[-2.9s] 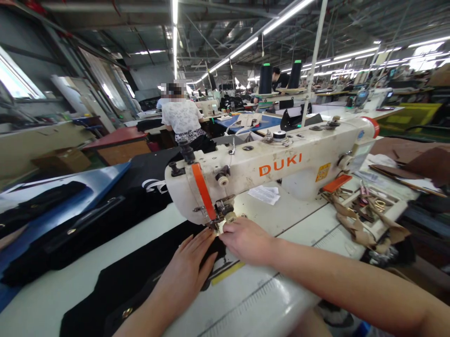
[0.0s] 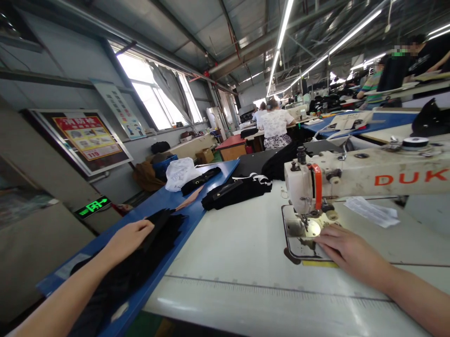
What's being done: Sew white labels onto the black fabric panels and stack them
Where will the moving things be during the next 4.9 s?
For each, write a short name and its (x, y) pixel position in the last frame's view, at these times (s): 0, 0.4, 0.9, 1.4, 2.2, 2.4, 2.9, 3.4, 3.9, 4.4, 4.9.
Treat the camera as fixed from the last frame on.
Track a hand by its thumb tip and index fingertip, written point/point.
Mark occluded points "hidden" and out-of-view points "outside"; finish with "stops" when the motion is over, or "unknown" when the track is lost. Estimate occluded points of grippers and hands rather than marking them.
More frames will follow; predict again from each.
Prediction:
black fabric panel: (123, 265) (129, 265) (152, 255) (249, 250) (255, 236) (254, 237) (257, 237) (260, 236) (257, 243) (254, 240) (255, 237)
white label: hidden hidden hidden hidden hidden (365, 213) (376, 206) (356, 222) (295, 232) (302, 235) (305, 234)
left hand: (155, 221)/(151, 235) (158, 226)/(156, 239) (226, 243)/(225, 251) (289, 245)/(293, 244) (297, 252)/(295, 231) (293, 248)/(293, 229) (292, 246)/(292, 234) (293, 251)/(298, 235) (288, 235)/(294, 233) (296, 240)/(302, 244) (299, 237)/(306, 241)
right hand: (321, 242)/(315, 249) (321, 243)/(313, 247) (319, 241)/(313, 247) (319, 235)/(315, 240) (382, 213)/(378, 218) (377, 216)/(371, 220) (378, 203)/(374, 209) (368, 222)/(364, 226) (315, 251)/(306, 250) (314, 269)/(307, 263) (314, 268)/(307, 261)

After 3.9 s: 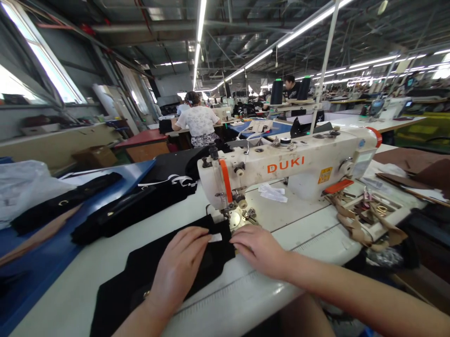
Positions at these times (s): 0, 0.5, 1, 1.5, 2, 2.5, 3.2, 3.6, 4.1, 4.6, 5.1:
black fabric panel: (158, 276) (161, 271) (162, 267) (165, 262) (163, 268) (167, 264) (165, 270) (168, 264) (171, 260) (171, 253) (170, 254)
white label: (214, 238) (224, 236) (227, 234) (227, 234) (226, 235) (229, 230) (229, 240) (231, 234) (231, 231) (229, 223) (228, 222)
left hand: (206, 245)/(213, 239) (218, 244)/(225, 245) (221, 239)/(228, 241) (222, 240)/(229, 240) (223, 256)/(228, 238) (226, 250)/(230, 232) (228, 268)/(233, 244) (229, 260)/(233, 238) (228, 255)/(232, 234) (226, 244)/(229, 227) (226, 243)/(229, 226)
right hand: (233, 249)/(226, 251) (234, 267)/(229, 263) (234, 266)/(228, 262) (235, 266)/(228, 262) (232, 242)/(233, 240) (233, 234)/(235, 236) (234, 236)/(231, 235) (235, 231)/(235, 231) stops

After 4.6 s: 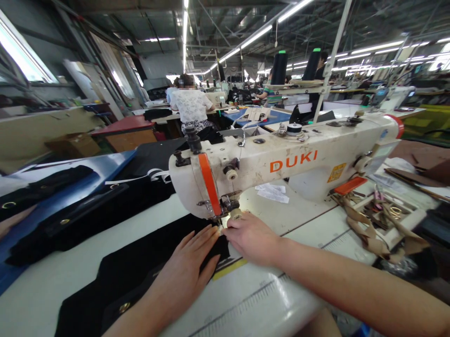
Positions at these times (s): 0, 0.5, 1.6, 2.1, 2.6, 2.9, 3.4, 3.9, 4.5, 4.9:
black fabric panel: (141, 278) (139, 278) (118, 307) outside (82, 214) stops
black fabric panel: hidden hidden hidden hidden hidden hidden hidden outside (132, 292) (134, 293)
white label: (220, 230) (219, 229) (207, 240) (161, 292) hidden hidden hidden hidden hidden hidden
left hand: (216, 257)/(220, 234) (216, 257)/(220, 233) (205, 272)/(212, 244) outside/(122, 322) (111, 225)/(109, 211) outside unknown
right hand: (228, 238)/(229, 240) (227, 237)/(228, 239) (230, 239)/(230, 244) (231, 245)/(229, 251) (232, 245)/(226, 253) (232, 251)/(224, 256) (233, 251)/(222, 254) (240, 244)/(233, 250) (282, 197)/(282, 202) (279, 205)/(279, 206)

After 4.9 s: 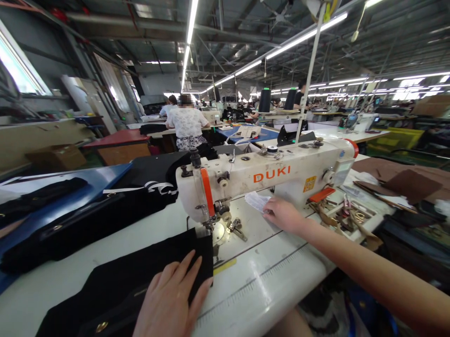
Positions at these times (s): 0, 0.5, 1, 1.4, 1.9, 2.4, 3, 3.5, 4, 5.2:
black fabric panel: (134, 292) (128, 296) (120, 305) (116, 307) (124, 301) (128, 294) (128, 296) (134, 289) (140, 283) (139, 275)
white label: (260, 206) (258, 203) (191, 271) (181, 255) (188, 254) (191, 251) (192, 253) (194, 248) (210, 238) (202, 228)
left hand: (205, 282)/(201, 260) (196, 286)/(199, 257) (184, 277)/(191, 271) (191, 256)/(199, 258) (196, 258)/(204, 259) (196, 258)/(207, 254) (194, 262)/(206, 254) (203, 267)/(212, 247) (208, 257)/(214, 240) (203, 252)/(208, 236)
right hand: (266, 213)/(267, 215) (264, 213)/(263, 218) (210, 276)/(209, 274) (209, 289)/(201, 279) (210, 284)/(206, 278) (213, 286)/(208, 282) (214, 257)/(212, 256) (217, 251)/(217, 252) (220, 244)/(220, 245) (222, 244)/(222, 247)

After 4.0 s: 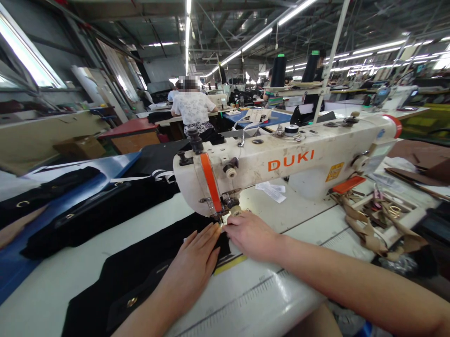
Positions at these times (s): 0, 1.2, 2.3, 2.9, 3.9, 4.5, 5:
black fabric panel: (148, 275) (148, 267) hidden (89, 211) stops
black fabric panel: hidden hidden hidden hidden (109, 298) (141, 278) (121, 298)
white label: (219, 228) (211, 218) hidden hidden hidden hidden hidden
white label: hidden hidden hidden hidden hidden (276, 192) (240, 256)
right hand: (230, 235)/(229, 236) (232, 235)/(232, 238) (234, 244)/(225, 250) (233, 251)/(224, 252) (271, 212)/(262, 213) (284, 193)/(281, 198) (247, 250)/(248, 258)

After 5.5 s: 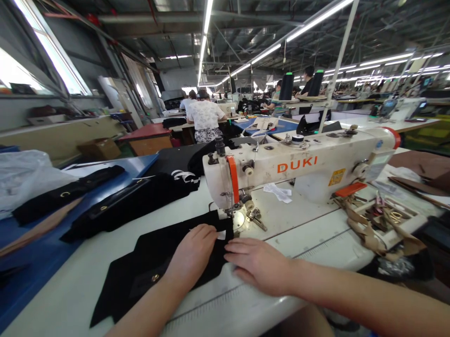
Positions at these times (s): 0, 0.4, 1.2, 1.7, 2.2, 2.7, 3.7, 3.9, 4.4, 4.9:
black fabric panel: (163, 264) (158, 267) (165, 262) (167, 259) (167, 259) (165, 262) (175, 250) stops
white label: (220, 235) (219, 232) (210, 234) (211, 233) (211, 234) (210, 235) (213, 227) stops
left hand: (211, 236)/(218, 238) (213, 236)/(219, 236) (217, 239)/(225, 237) (215, 239)/(227, 235) (216, 240)/(228, 236) (224, 247)/(229, 234) (228, 237)/(234, 226) stops
right hand: (233, 269)/(225, 259) (229, 263)/(223, 258) (235, 264)/(227, 260) (235, 264)/(228, 259) (235, 264)/(227, 259) (234, 239)/(234, 238) (239, 230)/(240, 233) stops

